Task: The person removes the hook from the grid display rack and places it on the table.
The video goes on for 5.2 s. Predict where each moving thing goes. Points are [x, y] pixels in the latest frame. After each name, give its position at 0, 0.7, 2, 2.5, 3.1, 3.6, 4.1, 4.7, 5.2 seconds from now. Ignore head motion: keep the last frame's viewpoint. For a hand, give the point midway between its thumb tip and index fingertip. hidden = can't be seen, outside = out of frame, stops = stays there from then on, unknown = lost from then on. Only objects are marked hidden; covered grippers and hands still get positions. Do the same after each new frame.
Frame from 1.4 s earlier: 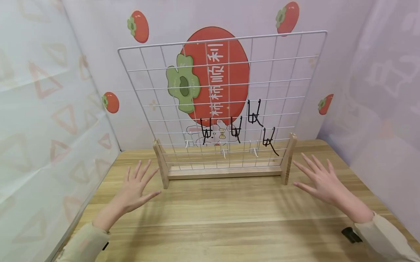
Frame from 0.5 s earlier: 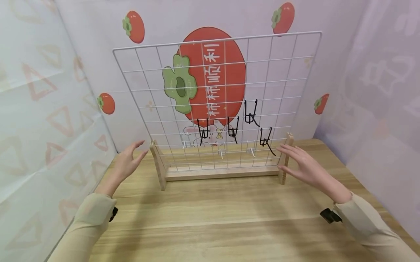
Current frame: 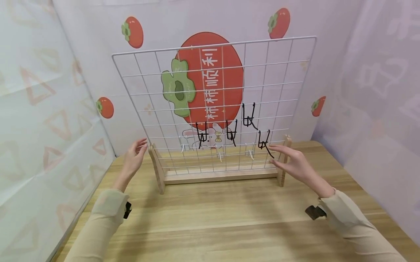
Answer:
black metal hook: [263, 144] [263, 143] [268, 143] [270, 152] [275, 169] [279, 179] [282, 185] stops
right hand: [273, 156] [268, 155] [277, 145] [279, 154] [282, 168] [285, 179] [286, 185] [285, 189] [285, 190]

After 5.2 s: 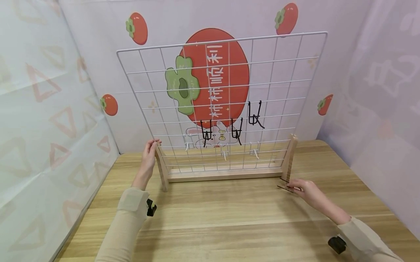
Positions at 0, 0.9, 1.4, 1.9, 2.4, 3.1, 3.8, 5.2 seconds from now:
right hand: [291, 190] [286, 195] [283, 199] [282, 201] [280, 197] [269, 181] [264, 167] [258, 158]

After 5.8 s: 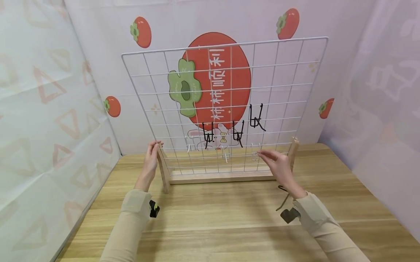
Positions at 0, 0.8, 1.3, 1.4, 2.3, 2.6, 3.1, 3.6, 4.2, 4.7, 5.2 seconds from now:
white metal hook: [256, 152] [258, 149] [260, 157] [261, 159] [265, 171] [267, 174] [268, 178] [269, 183] [271, 187] stops
right hand: [261, 155] [264, 153] [267, 159] [268, 160] [270, 170] [271, 174] [272, 179] [273, 184] [274, 189] [275, 189] [274, 192]

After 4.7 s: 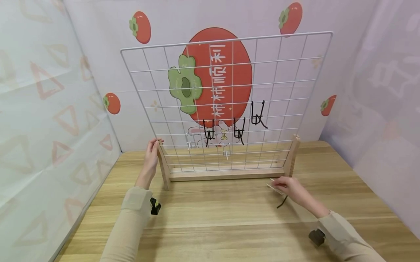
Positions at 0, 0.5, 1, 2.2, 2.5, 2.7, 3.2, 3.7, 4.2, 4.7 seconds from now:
right hand: [276, 188] [275, 190] [273, 195] [270, 197] [270, 193] [269, 190] [268, 181] [267, 165] [270, 147] [270, 131]

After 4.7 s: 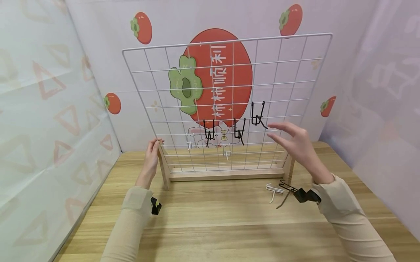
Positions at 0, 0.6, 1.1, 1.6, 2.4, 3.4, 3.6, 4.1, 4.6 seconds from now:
black metal hook: [257, 119] [257, 119] [257, 119] [257, 118] [258, 118] [262, 112] [262, 114] [263, 120] [263, 126]
right hand: [270, 131] [268, 128] [263, 128] [264, 128] [263, 120] [268, 112] [268, 114] [270, 121] [270, 128]

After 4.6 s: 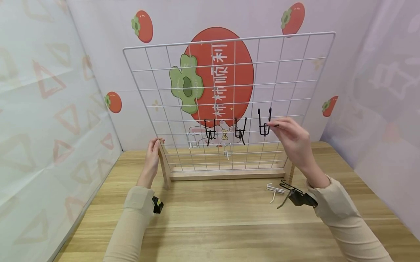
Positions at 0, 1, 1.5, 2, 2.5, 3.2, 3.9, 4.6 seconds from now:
black metal hook: [264, 126] [265, 148] [265, 157] [262, 166] [260, 174] [255, 179] [255, 181] [252, 184]
right hand: [272, 127] [273, 148] [271, 157] [267, 164] [262, 170] [253, 178] [253, 181] [253, 190]

